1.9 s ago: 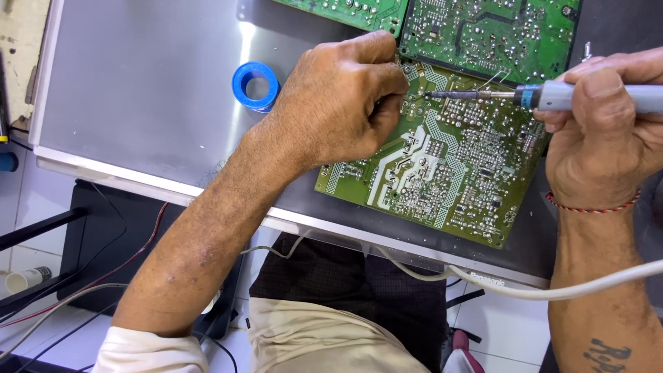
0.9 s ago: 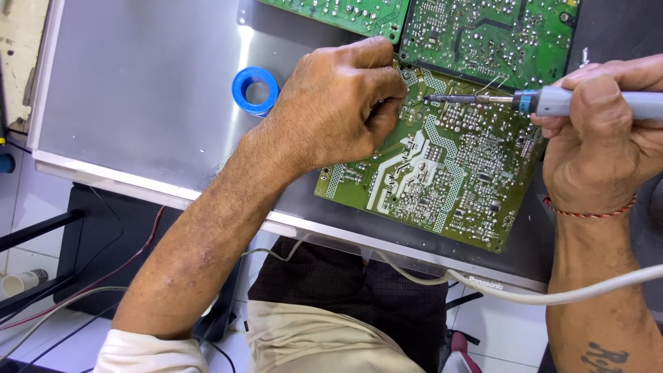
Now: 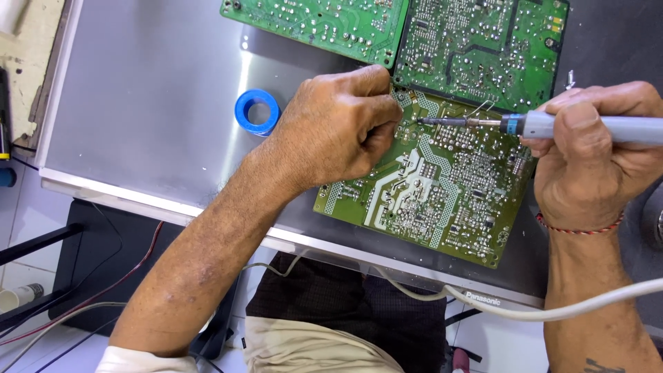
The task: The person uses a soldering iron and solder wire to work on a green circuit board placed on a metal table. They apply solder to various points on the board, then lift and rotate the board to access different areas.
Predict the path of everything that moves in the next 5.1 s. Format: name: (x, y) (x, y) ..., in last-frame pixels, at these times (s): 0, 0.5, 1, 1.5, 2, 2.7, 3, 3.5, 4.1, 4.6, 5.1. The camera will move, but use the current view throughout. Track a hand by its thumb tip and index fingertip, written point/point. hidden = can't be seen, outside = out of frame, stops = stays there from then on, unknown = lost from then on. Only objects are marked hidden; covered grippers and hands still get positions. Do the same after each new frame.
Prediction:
left hand: (372, 123)/(379, 135) (375, 124)/(384, 132) (376, 119)/(391, 127) (375, 119)/(376, 136) (378, 115)/(391, 127) (378, 115)/(394, 125) (377, 115)/(392, 127) (376, 122)/(402, 124) stops

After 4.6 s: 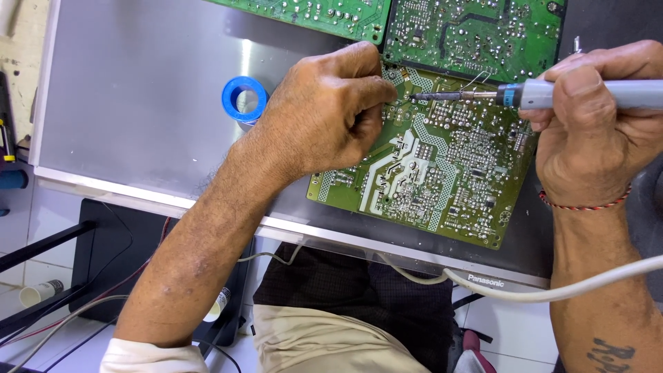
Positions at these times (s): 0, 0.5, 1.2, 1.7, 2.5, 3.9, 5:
left hand: (362, 102)/(392, 101) (362, 103)/(389, 104) (363, 101)/(391, 104) (361, 104)/(391, 103) (363, 105)/(394, 101) (359, 106)/(403, 84) (365, 106)/(405, 83)

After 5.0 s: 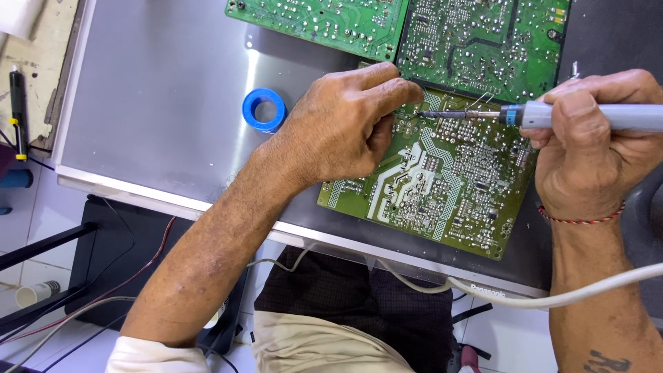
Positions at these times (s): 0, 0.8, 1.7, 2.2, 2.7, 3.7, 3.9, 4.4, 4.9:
grey soldering iron: (538, 115) (541, 115) (540, 114) (538, 116) (543, 113) (620, 101) (622, 101) (612, 113) (570, 83)
thin solder wire: (405, 119) (406, 119) (407, 118) (406, 119) (394, 92) (326, 111) (333, 117) (335, 142) (341, 117)
left hand: (376, 119)/(415, 99) (376, 121)/(415, 99) (376, 118)/(417, 98) (376, 120)/(416, 100) (365, 97)/(403, 74) (312, 125)/(318, 119) (320, 130)/(322, 122) (319, 150)/(323, 139) (316, 135)/(327, 112)
right hand: (573, 90)/(569, 104) (578, 91)/(574, 104) (577, 90)/(575, 106) (570, 91)/(573, 103) (578, 88)/(585, 101) (639, 84)/(628, 93) (637, 83)/(628, 90) (649, 88)/(610, 97) (592, 66)/(572, 71)

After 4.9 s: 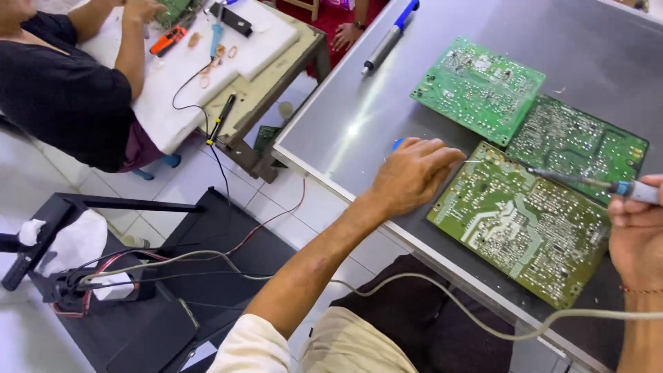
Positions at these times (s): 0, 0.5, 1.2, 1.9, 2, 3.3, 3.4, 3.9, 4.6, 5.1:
grey soldering iron: (644, 193) (636, 211) (622, 215) (608, 215) (609, 213) (593, 217) stops
thin solder wire: (473, 161) (485, 159) (501, 177) stops
left hand: (455, 166)/(463, 158) (470, 153)/(470, 157) (489, 173)/(491, 175) stops
right hand: (662, 184)/(646, 185) (658, 189)/outside (635, 197)/(649, 217) (622, 198)/(636, 215) (622, 199)/(635, 214) (599, 202)/(619, 217) (600, 202)/(619, 216) (598, 202)/(621, 218) stops

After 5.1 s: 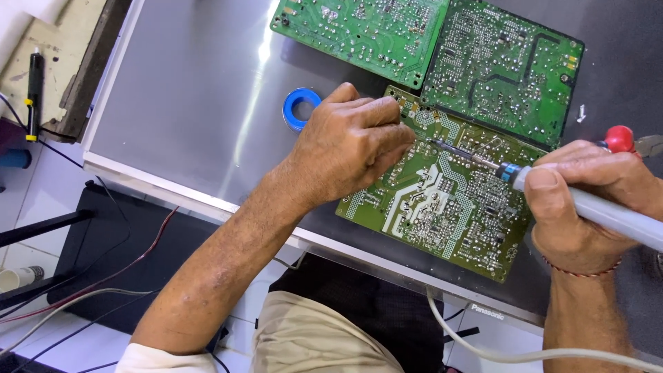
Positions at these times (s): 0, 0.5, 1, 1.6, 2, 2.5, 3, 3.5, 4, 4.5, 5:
grey soldering iron: (529, 180) (529, 179) (526, 180) (533, 182) (539, 184) (536, 185) (534, 186) (575, 144) (561, 147) (549, 148) (552, 148)
left hand: (407, 138)/(407, 138) (408, 139)/(405, 139) (407, 138)/(406, 137) (412, 132)/(406, 125) (408, 141)/(404, 139) (413, 146)/(411, 143) (414, 144)/(410, 143) stops
right hand: (540, 166)/(565, 180) (537, 163)/(561, 177) (535, 162)/(557, 176) (544, 164)/(564, 177) (559, 163)/(581, 178) (550, 162)/(575, 184) (552, 164)/(574, 188) (601, 104)/(606, 140) (588, 109)/(608, 130) (577, 109)/(588, 139) (581, 111)/(592, 140)

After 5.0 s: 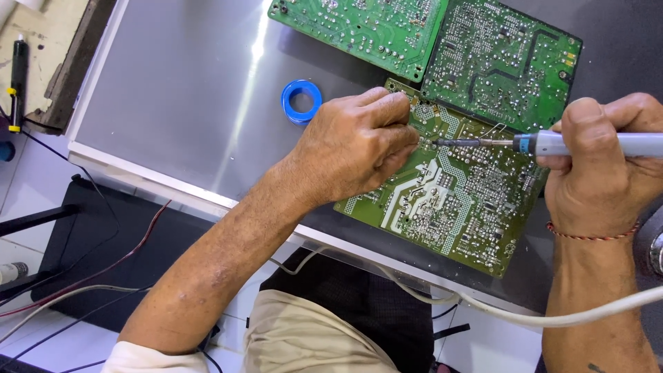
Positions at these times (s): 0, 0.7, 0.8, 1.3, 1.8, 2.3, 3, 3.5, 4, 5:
left hand: (412, 139)/(407, 140) (413, 141)/(408, 139) (413, 139)/(406, 141) (416, 140)/(409, 138) (416, 141)/(408, 137) (405, 133)/(403, 137) (403, 139)/(396, 146) (394, 140)/(393, 143) (389, 139)/(391, 147) (395, 135)/(388, 149)
right hand: (581, 107)/(591, 136) (579, 107)/(591, 131) (581, 106)/(591, 133) (585, 110)/(601, 132) (581, 108)/(599, 126) (585, 106)/(594, 132) (583, 109)/(608, 124) (597, 105)/(601, 132) (572, 111)/(586, 137) (575, 111)/(593, 135)

